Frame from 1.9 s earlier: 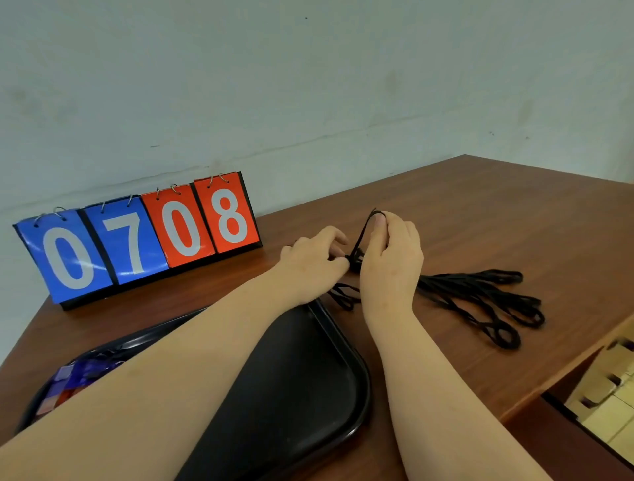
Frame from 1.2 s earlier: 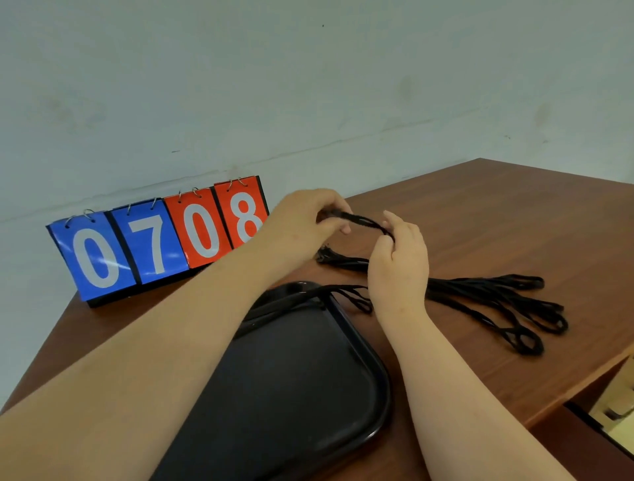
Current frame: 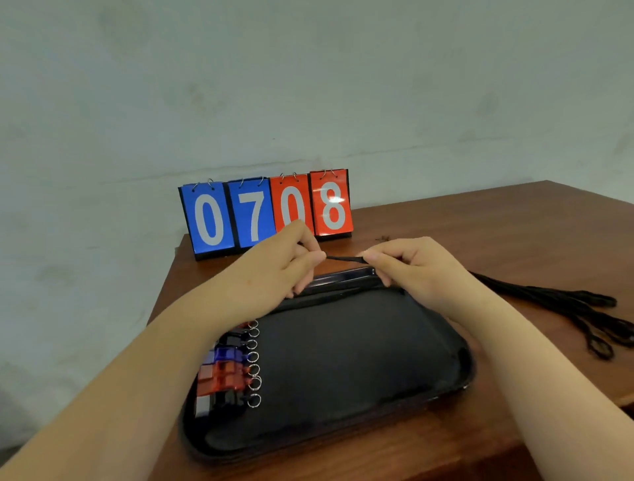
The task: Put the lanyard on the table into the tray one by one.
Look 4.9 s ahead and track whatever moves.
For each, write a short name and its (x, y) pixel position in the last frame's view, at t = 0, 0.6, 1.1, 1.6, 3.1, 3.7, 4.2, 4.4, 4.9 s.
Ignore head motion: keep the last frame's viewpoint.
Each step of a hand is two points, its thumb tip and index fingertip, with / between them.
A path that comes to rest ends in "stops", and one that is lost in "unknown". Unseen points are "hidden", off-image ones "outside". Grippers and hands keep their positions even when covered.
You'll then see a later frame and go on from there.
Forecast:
black lanyard: (359, 260) (355, 279) (367, 288) (367, 290) (370, 292) (419, 281) stops
black lanyard: hidden hidden hidden hidden hidden hidden hidden (475, 271) (488, 253)
left hand: (325, 250)/(322, 259) (254, 297)/(257, 299) (252, 314)/(257, 318) (255, 319)/(260, 322) (270, 300)/(284, 299) (399, 266)/(413, 275) (436, 272)/(447, 280) (437, 269)/(449, 276) (456, 255)/(455, 244)
right hand: (368, 253)/(379, 285) (400, 274)/(392, 269) (416, 277)/(414, 278) (423, 276)/(421, 279) (431, 265)/(431, 270) (463, 272)/(467, 259) (476, 271)/(477, 268) (480, 265)/(478, 266) (488, 249)/(486, 251)

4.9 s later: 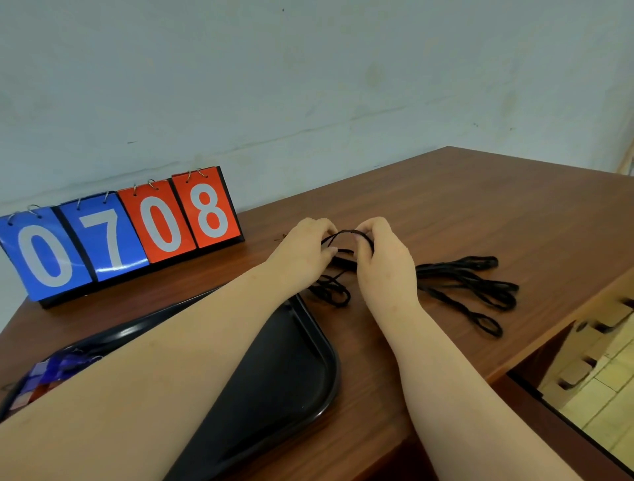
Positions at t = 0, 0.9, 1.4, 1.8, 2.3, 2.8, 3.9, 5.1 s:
black lanyard: (365, 236) (387, 241) (361, 257) (348, 224) (260, 242) (238, 295) (243, 320) (235, 324)
left hand: (335, 244)/(336, 231) (298, 225)/(309, 216) (305, 192)/(315, 184) (257, 136)/(271, 126) (49, 226)/(66, 212) (34, 363)/(44, 353) (44, 399)/(72, 404) (24, 383)/(47, 393)
right hand: (360, 233)/(357, 235) (409, 231)/(396, 241) (379, 227)/(418, 200) (348, 231)/(345, 213) (300, 245)/(298, 224) (276, 279)/(272, 275) (295, 290)/(291, 287) (297, 284)/(293, 279)

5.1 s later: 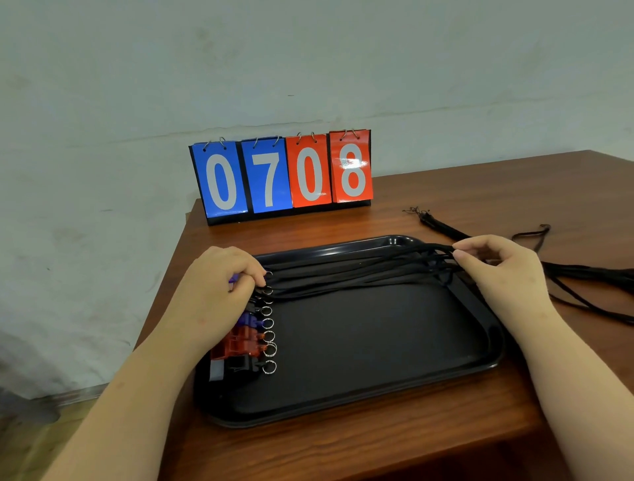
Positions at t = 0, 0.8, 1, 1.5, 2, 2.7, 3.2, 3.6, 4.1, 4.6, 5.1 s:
black lanyard: (386, 275) (415, 275) (415, 275) (415, 275) (415, 275) (415, 275) (415, 275) (415, 275) (415, 275) hidden hidden
black lanyard: (580, 303) (580, 303) (562, 298) (539, 244) (569, 239) (506, 229) (378, 270) (397, 263) (393, 264) (401, 272) (395, 279)
left hand: (242, 274)/(262, 286) (451, 233)/(463, 255) (480, 240)/(491, 262) (538, 231)/(575, 211) (500, 179)/(490, 183) (355, 201)/(351, 205) (325, 222)/(332, 220) (282, 264)/(285, 269) (264, 280)/(264, 284) (257, 300)/(268, 300) (257, 303)/(271, 305)
right hand: (457, 252)/(454, 247) (527, 258)/(563, 252) (544, 256)/(554, 257) (552, 224)/(547, 214) (588, 221)/(574, 213) (521, 211)/(509, 205) (340, 220)/(326, 242) (403, 261)/(394, 259) (447, 253)/(447, 253) (465, 258)/(462, 257) (463, 260)/(460, 258)

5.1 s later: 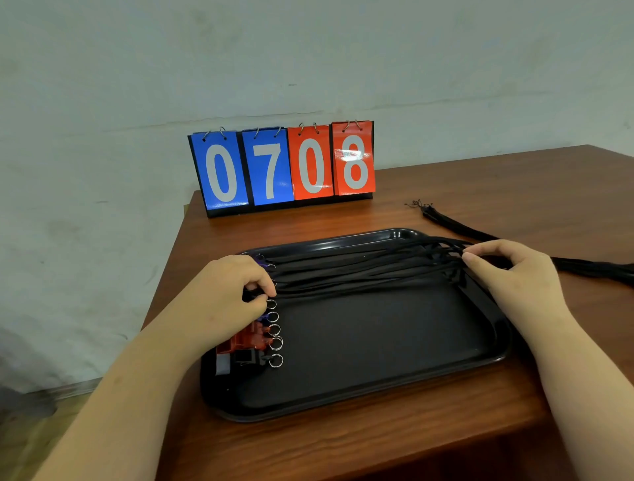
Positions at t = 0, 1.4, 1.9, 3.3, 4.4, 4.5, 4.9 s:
black lanyard: (401, 273) (397, 276) (387, 278) stops
black lanyard: hidden hidden hidden (525, 256) (589, 219) (592, 217) (573, 228)
left hand: (261, 297)/(276, 298) (303, 270)/(315, 268) (455, 239)/(469, 234) (472, 232)/(480, 231) (483, 219)/(478, 218) (489, 200)/(481, 201) (466, 149)/(462, 166)
right hand: (469, 253)/(466, 252) (467, 245)/(465, 244) (514, 250)/(518, 237) (530, 251)/(540, 250) (600, 219)/(608, 230) (603, 220)/(611, 229) (580, 220)/(583, 219)

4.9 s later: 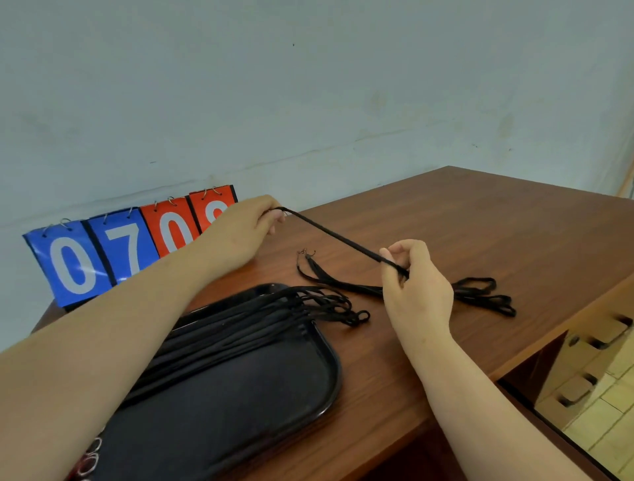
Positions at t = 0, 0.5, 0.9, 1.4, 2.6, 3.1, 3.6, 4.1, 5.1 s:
black lanyard: (381, 260) (320, 238) (259, 305) (272, 315) (275, 336) (271, 344) (272, 345) (273, 343) (266, 346)
left hand: (279, 207)/(284, 221) (111, 216)/(120, 253) (11, 352)/(28, 350) (49, 399)/(52, 391) (71, 425)/(71, 427) (64, 424)/(63, 420) (63, 426)/(60, 429) (62, 418)/(65, 415) (207, 323)/(214, 321)
right hand: (383, 253)/(388, 251) (325, 240)/(319, 240) (259, 314)/(256, 312) (295, 312)/(295, 310) (305, 313)/(308, 311) (304, 317)/(305, 315) (305, 316)/(305, 314) (305, 314)/(306, 314) (363, 290)/(372, 277)

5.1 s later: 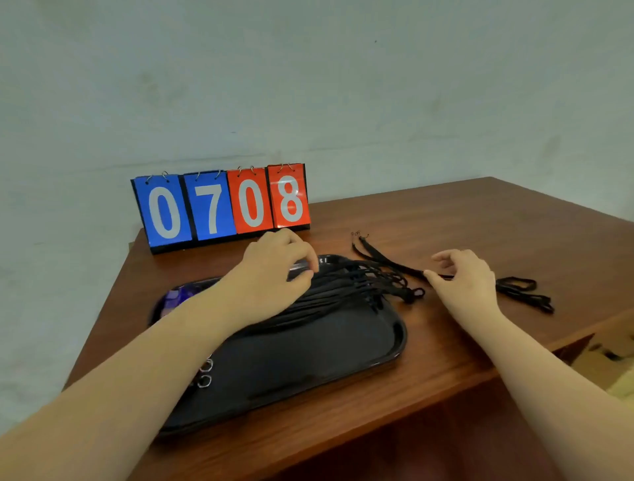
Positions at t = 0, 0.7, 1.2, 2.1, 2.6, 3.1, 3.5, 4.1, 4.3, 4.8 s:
black lanyard: hidden (433, 269) (446, 259) (470, 254) (429, 249) (387, 245) (340, 289) (344, 301) (343, 306) (337, 311)
left hand: (312, 272)/(319, 271) (398, 253)/(408, 250) (404, 256)/(405, 255) (447, 192)/(451, 193) (357, 186)/(363, 187) (249, 221)/(254, 222) (174, 296)/(193, 292) (178, 330)/(193, 313) (184, 335)/(186, 328) (180, 339)/(184, 336)
right hand: (423, 272)/(431, 262) (439, 262)/(435, 268) (455, 257)/(450, 260) (459, 257)/(471, 240) (437, 252)/(433, 239) (427, 248)/(421, 251) (392, 283)/(387, 286) (400, 289)/(398, 289) stops

